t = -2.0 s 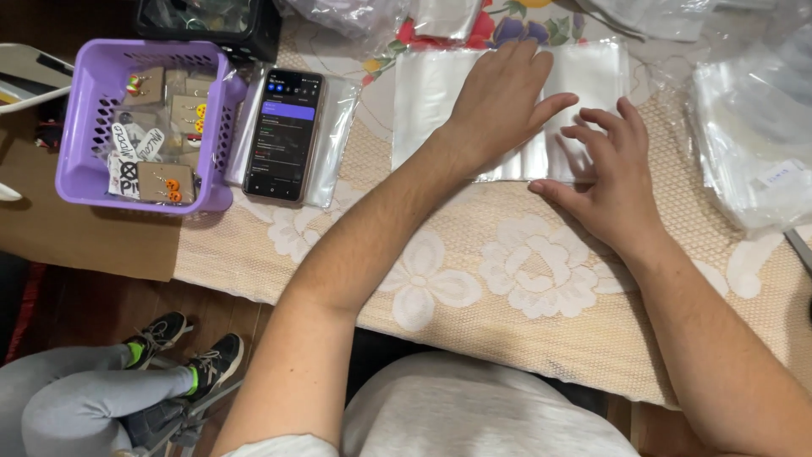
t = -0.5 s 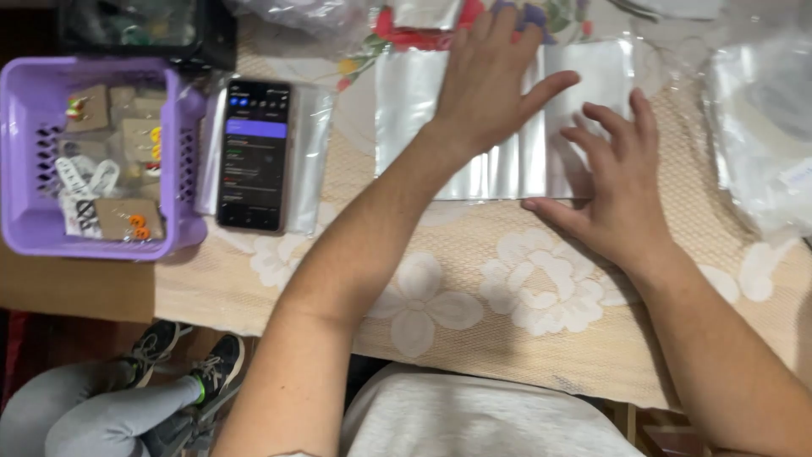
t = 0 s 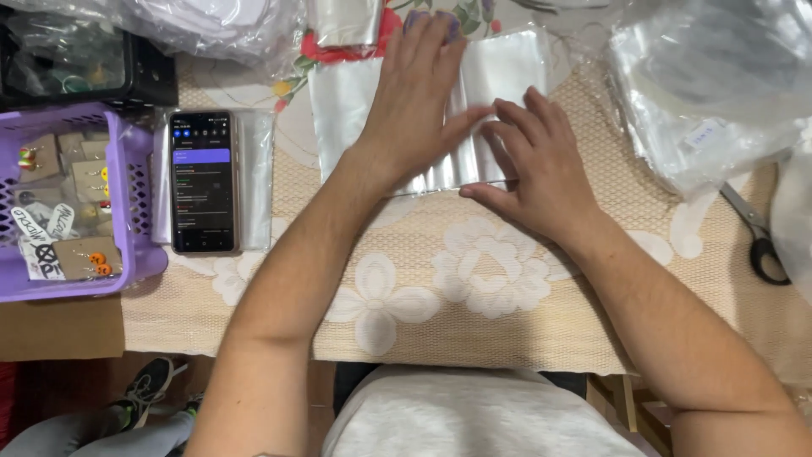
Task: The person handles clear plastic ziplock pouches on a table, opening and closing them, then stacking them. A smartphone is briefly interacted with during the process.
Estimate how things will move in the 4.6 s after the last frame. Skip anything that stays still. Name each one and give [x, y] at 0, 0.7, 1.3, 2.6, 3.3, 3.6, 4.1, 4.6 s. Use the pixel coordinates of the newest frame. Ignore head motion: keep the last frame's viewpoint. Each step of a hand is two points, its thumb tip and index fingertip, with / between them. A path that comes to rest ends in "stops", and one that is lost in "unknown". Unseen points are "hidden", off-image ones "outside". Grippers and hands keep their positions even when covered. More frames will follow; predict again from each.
clear plastic pouch: hidden [430, 122] [453, 230] [448, 276] [448, 276] [448, 276] [448, 276] hidden
clear plastic pouch: hidden hidden hidden hidden hidden hidden [418, 146] [443, 293]
left hand: [498, 109]/[468, 46] [409, 176]/[414, 164] [421, 300]/[429, 289] [366, 202]/[373, 207] [397, 230]/[392, 210] [374, 201]/[386, 181] [377, 192]/[376, 202] [424, 346]/[407, 307]
right hand: [463, 193]/[484, 126] [483, 178]/[473, 165] [522, 280]/[511, 276] [527, 179]/[512, 171] [514, 219]/[505, 192] [502, 186]/[484, 165] [514, 177]/[510, 170] [536, 315]/[526, 305]

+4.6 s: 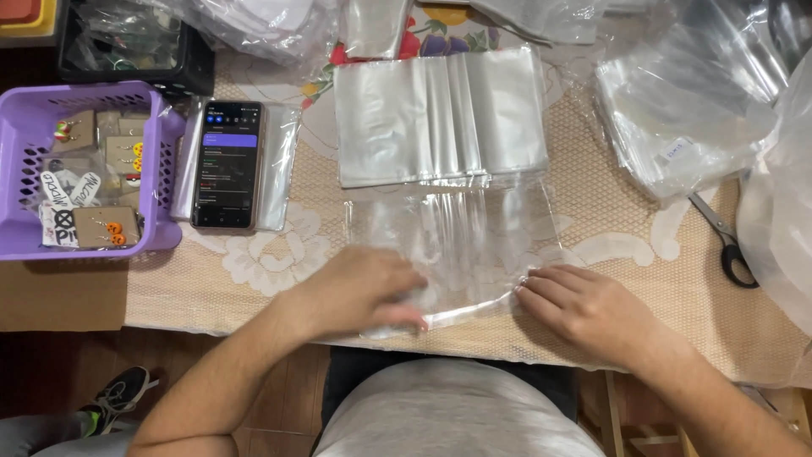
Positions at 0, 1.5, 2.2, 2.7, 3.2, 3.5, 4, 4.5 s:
stack of clear plastic pouches: [440, 117] [442, 96] [438, 99] hidden hidden hidden [442, 98] [442, 98]
bunch of clear plastic pouches: hidden hidden [429, 80] [431, 76] [406, 77] [401, 77] [360, 72] [336, 81]
clear plastic pouch: hidden hidden hidden hidden hidden hidden [544, 44] [452, 241]
left hand: [426, 322]/[410, 290] [391, 159]/[401, 152] [411, 108]/[392, 124] [299, 29]/[384, 6] [380, 90]/[395, 81] [373, 96]/[392, 87] [340, 81]/[357, 69] [312, 66]/[326, 52]
right hand: [530, 305]/[521, 297] [472, 157]/[477, 122] [459, 31]/[448, 40] outside/[501, 3] [469, 46]/[485, 38] [491, 24]/[490, 19] outside [466, 297]/[434, 281]

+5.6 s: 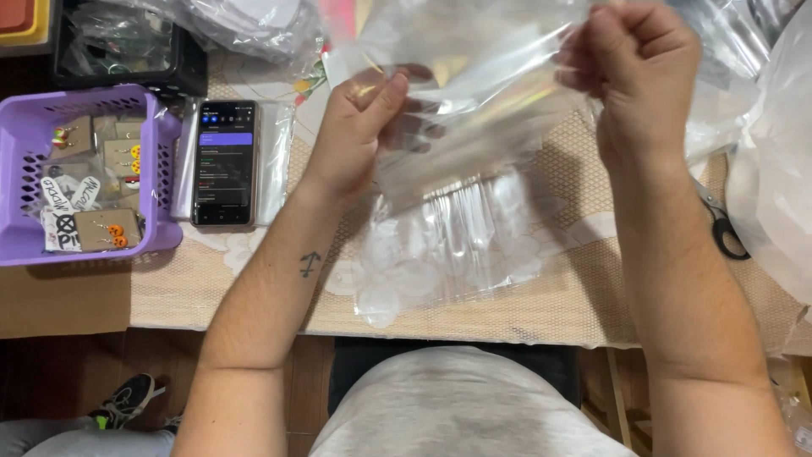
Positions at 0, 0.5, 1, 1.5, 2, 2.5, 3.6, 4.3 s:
bunch of clear plastic pouches: [457, 83] [240, 52] [347, 74] [437, 103] [432, 97] [341, 82] [406, 89] [329, 74]
clear plastic pouch: hidden [449, 214] [461, 226] [461, 226] [461, 226] [461, 226] hidden hidden
clear plastic pouch: hidden hidden hidden hidden hidden [522, 115] [462, 234] hidden
left hand: [404, 81]/[428, 85] [212, 39]/[213, 51] [290, 35]/[309, 43] [401, 93]/[426, 90] [398, 100]/[413, 95] [325, 74]/[341, 71] [386, 110]/[406, 108] [321, 79]/[334, 71]
right hand: [594, 9]/[595, 19] [475, 254]/[468, 240] [465, 272]/[453, 242] [519, 53]/[536, 31] [556, 2]/[547, 19] [592, 165]/[585, 135] [493, 84]/[522, 61] [669, 41]/[638, 70]

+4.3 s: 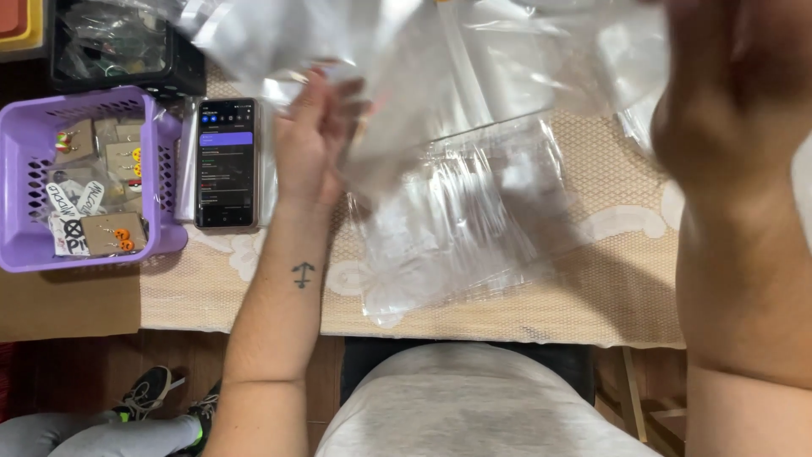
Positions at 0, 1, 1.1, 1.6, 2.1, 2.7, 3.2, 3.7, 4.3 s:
bunch of clear plastic pouches: [324, 70] [377, 77] [387, 83] [395, 81] [327, 64] [220, 65] [245, 66] [419, 55] [430, 61]
clear plastic pouch: [558, 57] [465, 232] [465, 232] [465, 232] hidden hidden hidden hidden hidden
clear plastic pouch: hidden hidden hidden hidden hidden hidden [582, 69] [462, 211] [464, 216]
left hand: [315, 75]/[329, 66] [359, 104]/[384, 95] [363, 103]/[387, 95] [380, 103]/[399, 94] [324, 79]/[341, 73] [216, 64]/[223, 46] [240, 60]/[259, 48] outside outside/[398, 12]
right hand: [689, 26]/[654, 59] [471, 103]/[506, 56] [470, 95]/[498, 65] [504, 55]/[492, 40] unknown

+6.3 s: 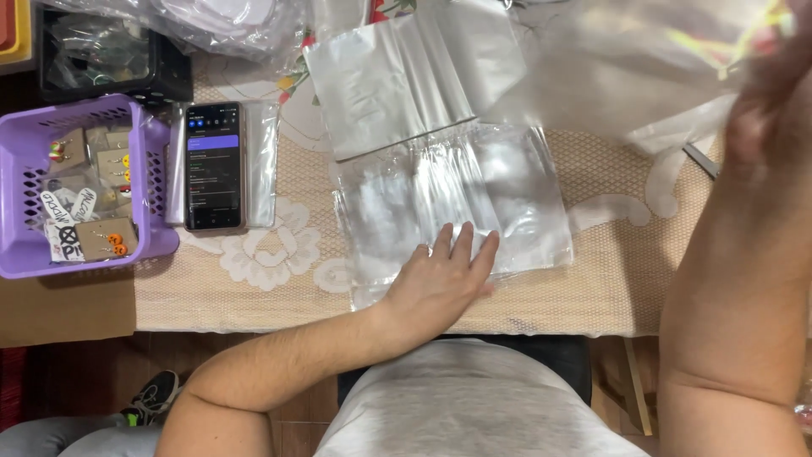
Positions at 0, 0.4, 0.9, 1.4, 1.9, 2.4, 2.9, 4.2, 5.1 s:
bunch of clear plastic pouches: [647, 63] [520, 87] [438, 100] [181, 57] [260, 70] [338, 68] [395, 112] [214, 96] [307, 99]
clear plastic pouch: hidden hidden hidden hidden hidden hidden hidden [597, 185] [436, 204]
left hand: [491, 290]/[489, 235] [357, 118]/[394, 94] [380, 106]/[419, 117] [78, 36]/outside [131, 32]/[175, 16] [234, 37]/[279, 53] [356, 92]/[388, 97] [105, 62]/[156, 46] [220, 74]/[258, 72]
right hand: [777, 15]/[786, 15] [613, 38]/[615, 17] [539, 56]/[516, 45] [525, 181]/[530, 174] [418, 285]/[433, 182] [504, 151]/[526, 75] [523, 94]/[522, 67] [667, 11]/[648, 9] [457, 11]/[442, 33]

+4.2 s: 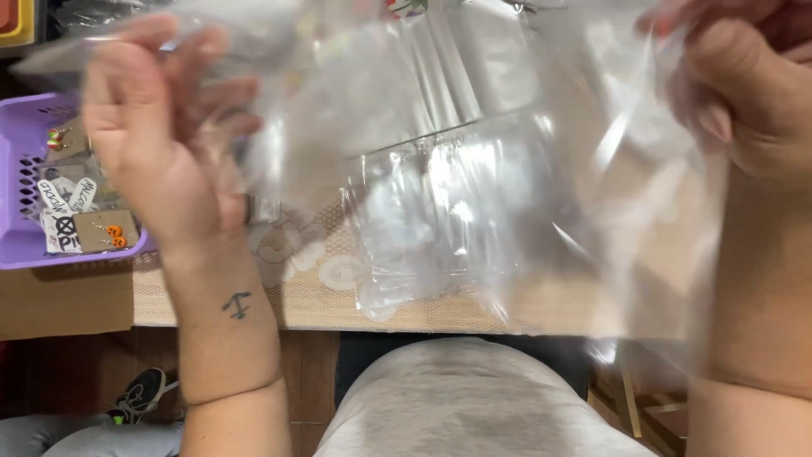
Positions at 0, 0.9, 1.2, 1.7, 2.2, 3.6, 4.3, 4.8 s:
bunch of clear plastic pouches: [235, 89] [325, 95] [363, 106] [374, 106] [147, 135] [146, 130] [309, 140] [410, 184]
clear plastic pouch: [615, 190] [453, 205] hidden hidden hidden hidden hidden hidden
left hand: [128, 50]/[178, 36] [244, 66]/[280, 66] [298, 77]/[330, 70] [318, 84]/[339, 71] outside/[2, 146] outside [233, 134]/[273, 81] [316, 190]/[326, 171]
right hand: [688, 23]/[667, 20] [476, 14]/[459, 36] [486, 8]/[467, 34] [492, 38]/[481, 35] [467, 141]/[455, 144] [464, 150]/[465, 153] [447, 161]/[439, 100] [509, 173]/[513, 176]

